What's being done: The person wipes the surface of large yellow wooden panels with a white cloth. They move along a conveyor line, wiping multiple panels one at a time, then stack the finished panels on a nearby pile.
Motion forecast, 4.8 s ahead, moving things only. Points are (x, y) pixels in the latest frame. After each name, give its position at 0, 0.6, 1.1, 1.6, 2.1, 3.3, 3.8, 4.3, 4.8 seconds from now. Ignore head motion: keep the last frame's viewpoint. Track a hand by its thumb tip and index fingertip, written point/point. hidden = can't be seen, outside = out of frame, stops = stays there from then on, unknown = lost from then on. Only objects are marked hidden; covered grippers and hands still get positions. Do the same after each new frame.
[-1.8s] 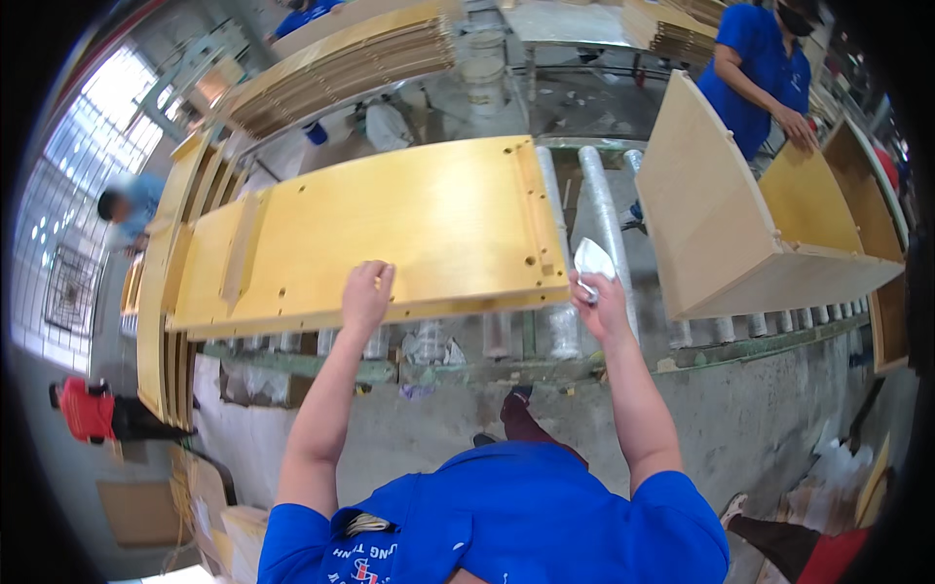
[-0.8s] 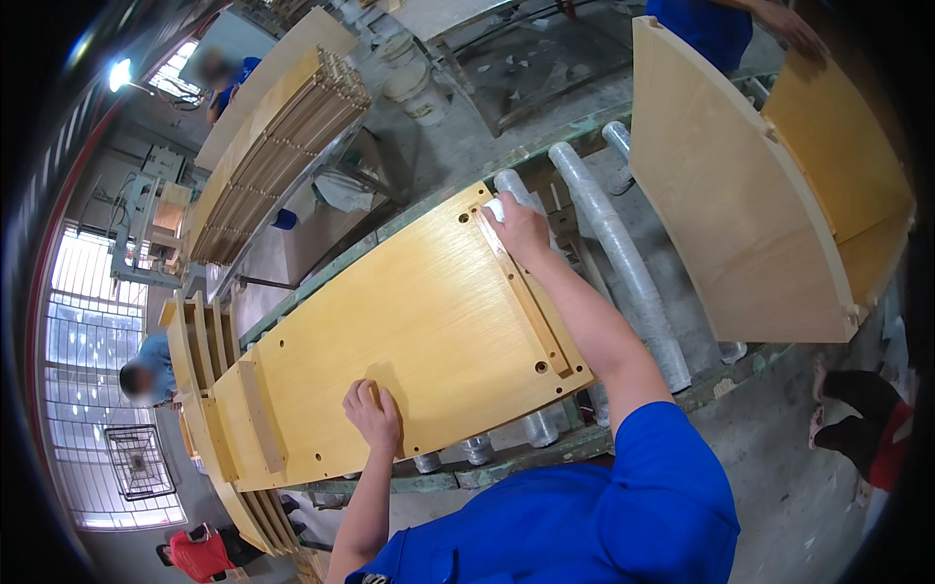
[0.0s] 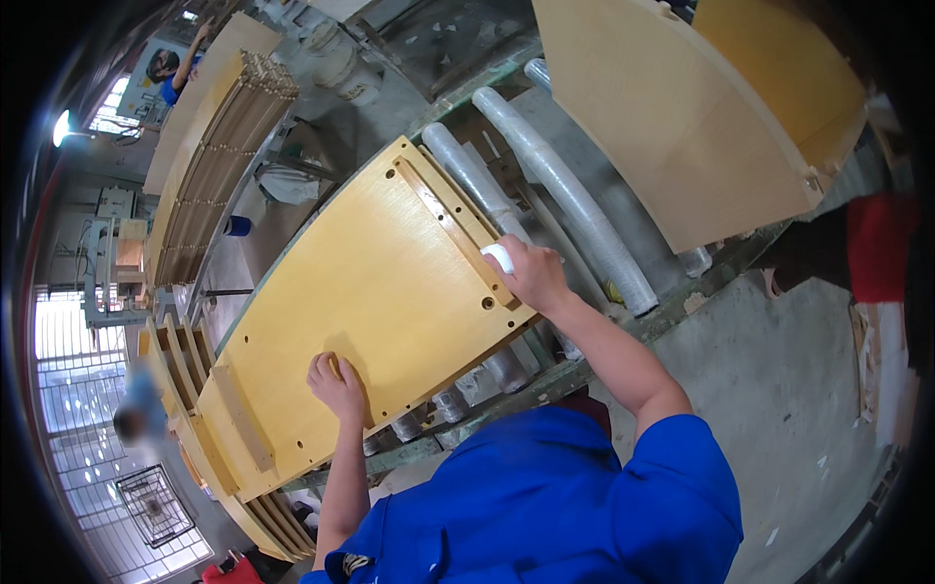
white glue piping bag: (498, 257) (490, 207) (429, 172) (458, 217) (516, 284) (411, 133) (422, 141) (474, 188) (481, 198)
right hand: (489, 258)/(505, 252) (483, 205)/(487, 196) (421, 173)/(433, 165) (452, 218)/(464, 212) (507, 286)/(519, 279) (398, 135)/(418, 128) (409, 144)/(429, 138) (458, 193)/(473, 184) (465, 201)/(483, 193)

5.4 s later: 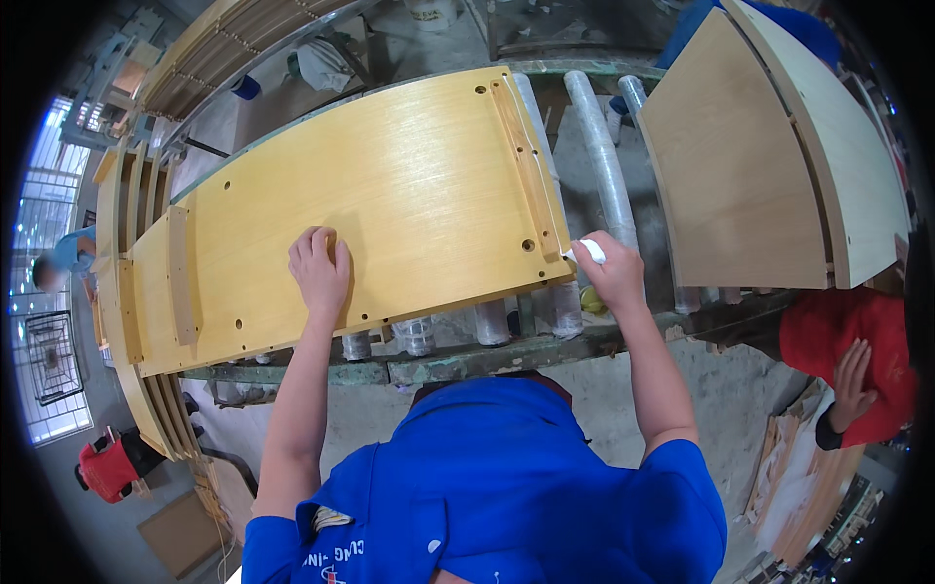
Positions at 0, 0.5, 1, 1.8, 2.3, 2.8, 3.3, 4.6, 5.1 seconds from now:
white glue piping bag: (589, 251) (600, 255) (266, 291) (194, 203) (193, 266) (207, 334) (204, 206) (209, 259) (219, 317)
left hand: (340, 244)/(330, 231) (342, 305)/(330, 294) (251, 427)/(247, 425) (185, 320)/(177, 314) stops
right hand: (576, 245)/(584, 247) (609, 244)/(603, 232) (265, 278)/(262, 287) (184, 208)/(201, 200) (190, 268)/(201, 266) (200, 334)/(214, 328) (191, 206)/(211, 195) (198, 261)/(217, 256) (208, 316)/(225, 313)

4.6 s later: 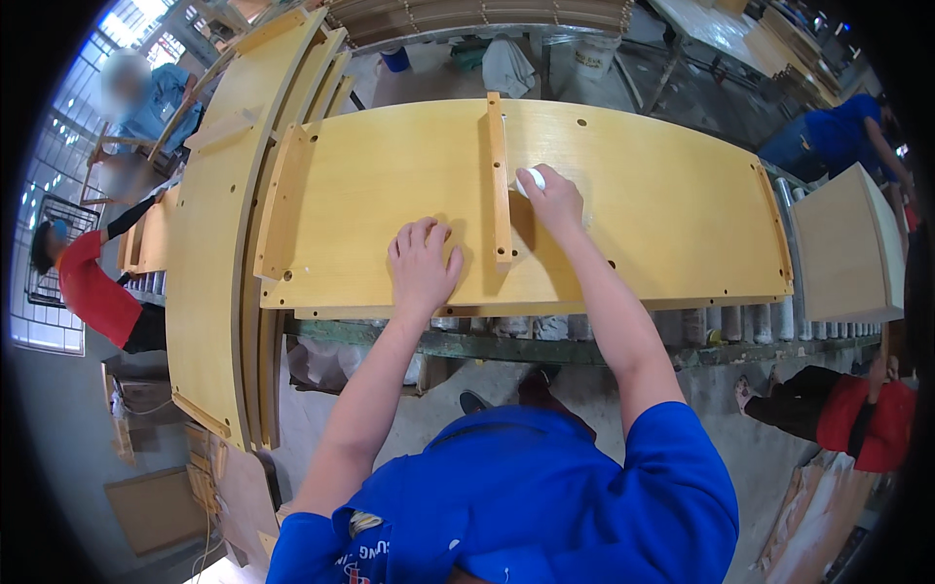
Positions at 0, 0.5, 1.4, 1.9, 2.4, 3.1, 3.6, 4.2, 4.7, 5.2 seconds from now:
white glue piping bag: (530, 180) (541, 250) (594, 190) (333, 173) (314, 244) (334, 116) (342, 102) (334, 131) (329, 174) (315, 213)
yellow wooden panel with three battens: (555, 204) (555, 204) (538, 196) (554, 189) (536, 199) (539, 183) stops
left hand: (455, 250)/(445, 231) (456, 248)/(448, 231) (332, 285)/(342, 279) (402, 283)/(410, 277) (405, 283)/(412, 269) (414, 290)/(430, 279) (407, 297)/(414, 278) (410, 294)/(417, 275) (411, 291)/(418, 270) (398, 287)/(415, 277)
right hand: (521, 173)/(532, 182) (531, 243)/(540, 250) (606, 192)/(581, 180) (330, 170)/(326, 173) (297, 254)/(318, 235) (321, 125)/(337, 110) (328, 108)/(349, 95) (320, 138)/(339, 124) (313, 179)/(334, 165) (303, 223)/(318, 210)

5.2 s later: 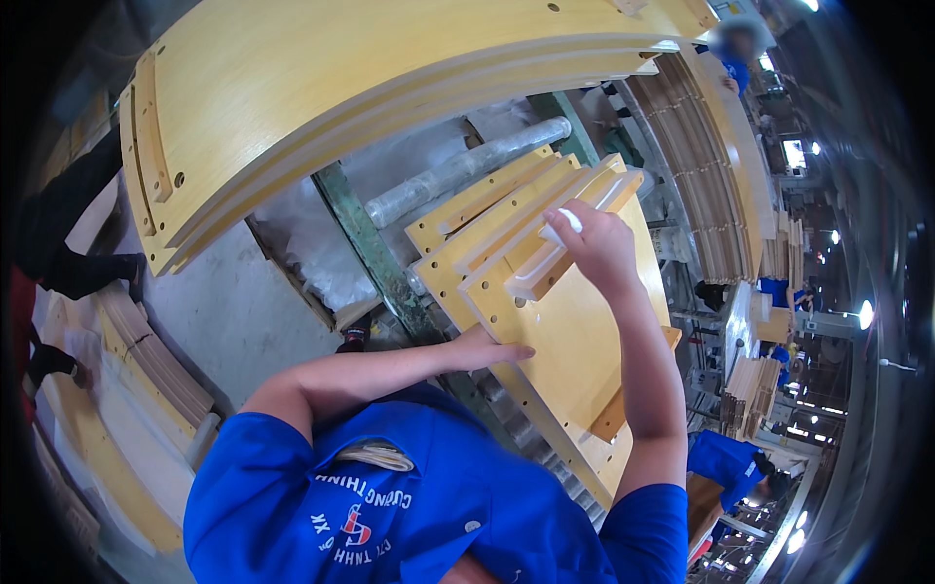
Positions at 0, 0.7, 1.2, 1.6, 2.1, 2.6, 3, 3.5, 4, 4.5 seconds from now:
white glue piping bag: (564, 223) (508, 275) (523, 320) (515, 333) (565, 410) (572, 439) (585, 458) (597, 480) (604, 490) (611, 501)
yellow wooden panel with three battens: (606, 347) (620, 343) (610, 376) stops
left hand: (534, 351)/(532, 341) (535, 351)/(533, 339) (505, 365)/(506, 358) (501, 360)/(502, 353) (488, 382)/(494, 365) (491, 398)/(507, 380) (495, 392)/(510, 371) (496, 392)/(499, 366) (484, 379)/(494, 356) (466, 362)/(472, 343)
right hand: (552, 216)/(561, 217) (496, 274)/(513, 273) (514, 311)/(520, 308) (509, 322)/(516, 323) (569, 401)/(567, 402) (580, 432)/(574, 432) (594, 454)/(587, 452) (607, 478)/(598, 477) (614, 488)/(605, 487) (621, 500)/(612, 499)

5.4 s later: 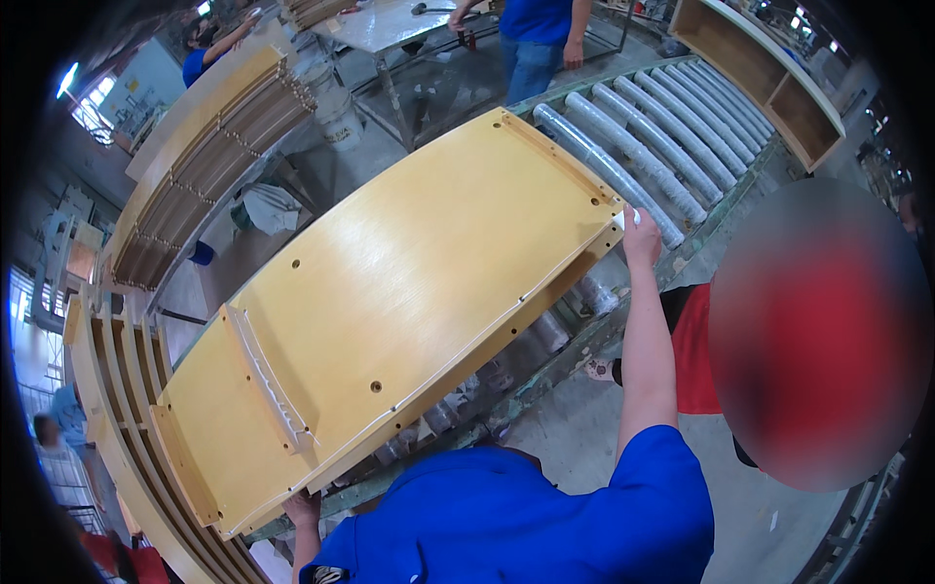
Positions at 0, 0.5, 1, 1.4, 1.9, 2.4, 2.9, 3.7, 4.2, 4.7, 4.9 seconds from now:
white glue piping bag: (627, 219) (627, 206) (583, 349) (581, 490) (782, 493) (824, 466) (861, 432) (886, 350) (889, 312) (880, 272) (874, 259)
left hand: (318, 490)/(297, 472) (320, 490)/(292, 474) (431, 497)/(423, 484) (584, 513)/(580, 507) (766, 498)/(761, 509) (820, 471)/(814, 478) (856, 432)/(856, 428) (888, 350)/(886, 357) (889, 314)/(886, 320) (842, 307)/(838, 315) (836, 319)/(831, 325)
right hand: (626, 202)/(630, 212) (627, 192)/(633, 200) (593, 336)/(572, 339) (593, 482)/(568, 482) (780, 496)/(778, 497) (824, 469)/(823, 458) (861, 437)/(862, 426) (886, 353)/(886, 342) (890, 314)/(888, 305) (881, 273)/(879, 265) (876, 256)/(873, 252)

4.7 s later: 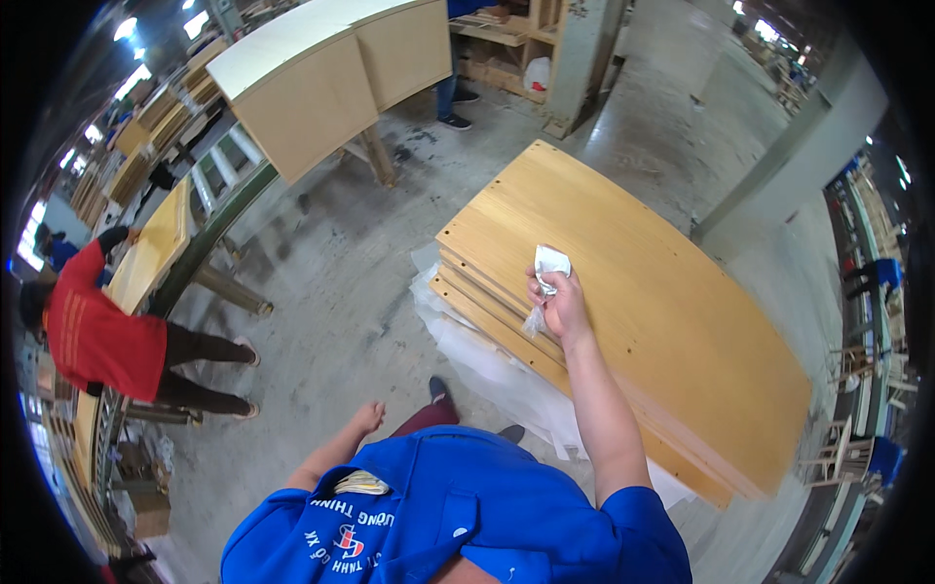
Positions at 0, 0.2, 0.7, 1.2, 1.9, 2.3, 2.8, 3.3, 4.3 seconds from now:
white glue piping bag: (549, 270) (510, 241) (472, 237) (469, 239) (512, 197) (520, 192) (539, 173) (554, 152) (570, 156)
left hand: (389, 399)/(386, 413) (371, 425)/(364, 433) (384, 304)/(386, 314) (389, 358)/(386, 368) (389, 326)/(387, 336) (381, 333)/(378, 342) (383, 319)/(381, 329) (369, 337)/(368, 344) (375, 323)/(375, 330)
right hand: (546, 273)/(542, 248) (517, 227)/(504, 222) (465, 229)/(474, 232) (461, 234)/(473, 237) (505, 189)/(515, 196) (512, 184)/(524, 192) (533, 163)/(544, 172) (549, 143)/(560, 152) (565, 148)/(575, 155)

